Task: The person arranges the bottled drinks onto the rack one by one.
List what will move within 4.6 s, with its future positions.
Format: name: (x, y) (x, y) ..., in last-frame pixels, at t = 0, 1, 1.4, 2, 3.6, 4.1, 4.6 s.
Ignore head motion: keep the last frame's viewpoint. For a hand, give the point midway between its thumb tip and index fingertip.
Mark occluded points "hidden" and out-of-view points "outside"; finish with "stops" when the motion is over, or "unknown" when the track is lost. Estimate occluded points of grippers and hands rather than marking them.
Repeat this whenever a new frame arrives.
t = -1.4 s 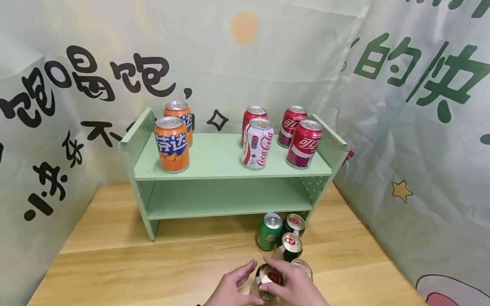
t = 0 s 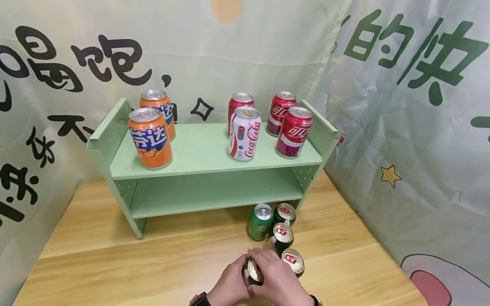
green and white drink can with gold top: (252, 273) (260, 238) (277, 206) (279, 188) hidden hidden hidden
left hand: (263, 276) (266, 249) (279, 208) (281, 190) (257, 157) (253, 154) (274, 167)
right hand: (253, 272) (262, 242) (280, 208) (282, 187) unknown

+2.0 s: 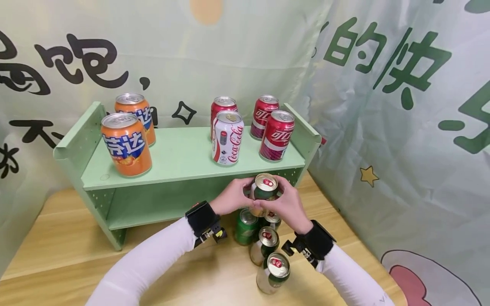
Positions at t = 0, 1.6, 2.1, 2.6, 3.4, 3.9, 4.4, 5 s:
green and white drink can with gold top: (263, 192) hidden hidden hidden (251, 174) stops
left hand: (265, 193) (242, 159) (238, 157) (258, 170) (267, 232) (274, 260) (278, 275) (279, 279)

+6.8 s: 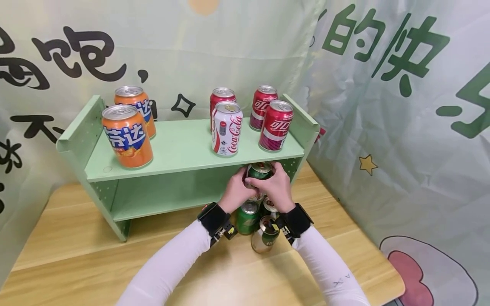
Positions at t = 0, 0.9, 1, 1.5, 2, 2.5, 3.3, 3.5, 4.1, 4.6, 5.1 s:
left hand: (260, 180) (261, 172) (262, 171) (263, 171) (263, 176) (260, 179) (256, 195) (260, 204) (269, 227) (269, 231) (264, 238)
right hand: (261, 171) (258, 166) (258, 165) (259, 163) (258, 163) (265, 166) (266, 184) (267, 191) (267, 212) (272, 228) (271, 235)

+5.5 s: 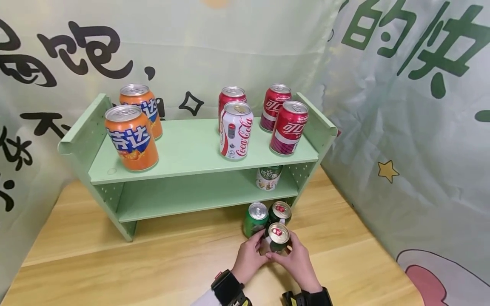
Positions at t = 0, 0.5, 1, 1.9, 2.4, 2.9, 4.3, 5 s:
green and white drink can with gold top: (276, 239) (275, 240) (274, 243) (256, 225) (248, 213) (237, 197) (231, 182) (228, 178)
left hand: (273, 245) (271, 245) (271, 248) (255, 230) (244, 218) (234, 203) (232, 187) (234, 179)
right hand: (280, 243) (278, 245) (278, 248) (261, 230) (251, 218) (240, 202) (236, 190) (229, 169)

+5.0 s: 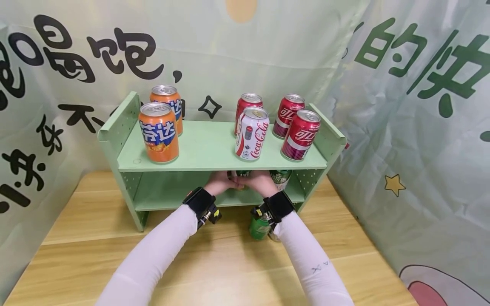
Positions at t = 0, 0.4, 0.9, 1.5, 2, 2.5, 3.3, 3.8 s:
left hand: (245, 180) (243, 173) (245, 169) (246, 165) (242, 171) (240, 183) (251, 193) (275, 202)
right hand: (241, 169) (239, 168) (237, 163) (239, 160) (240, 168) (243, 174) (254, 185) (283, 196)

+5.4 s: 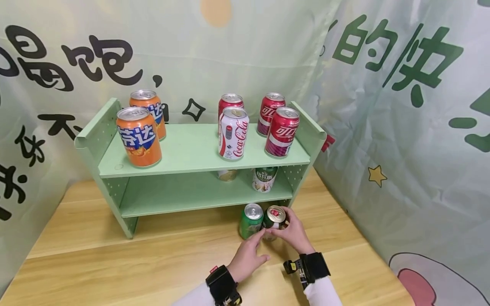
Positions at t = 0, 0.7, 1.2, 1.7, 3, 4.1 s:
green and white drink can with gold top: (274, 221) (267, 242) (261, 243) (256, 235) (224, 191) (226, 180)
left hand: (273, 245) (270, 246) (268, 246) (263, 238) (237, 196) (228, 183)
right hand: (278, 221) (270, 245) (265, 245) (261, 235) (237, 192) (232, 179)

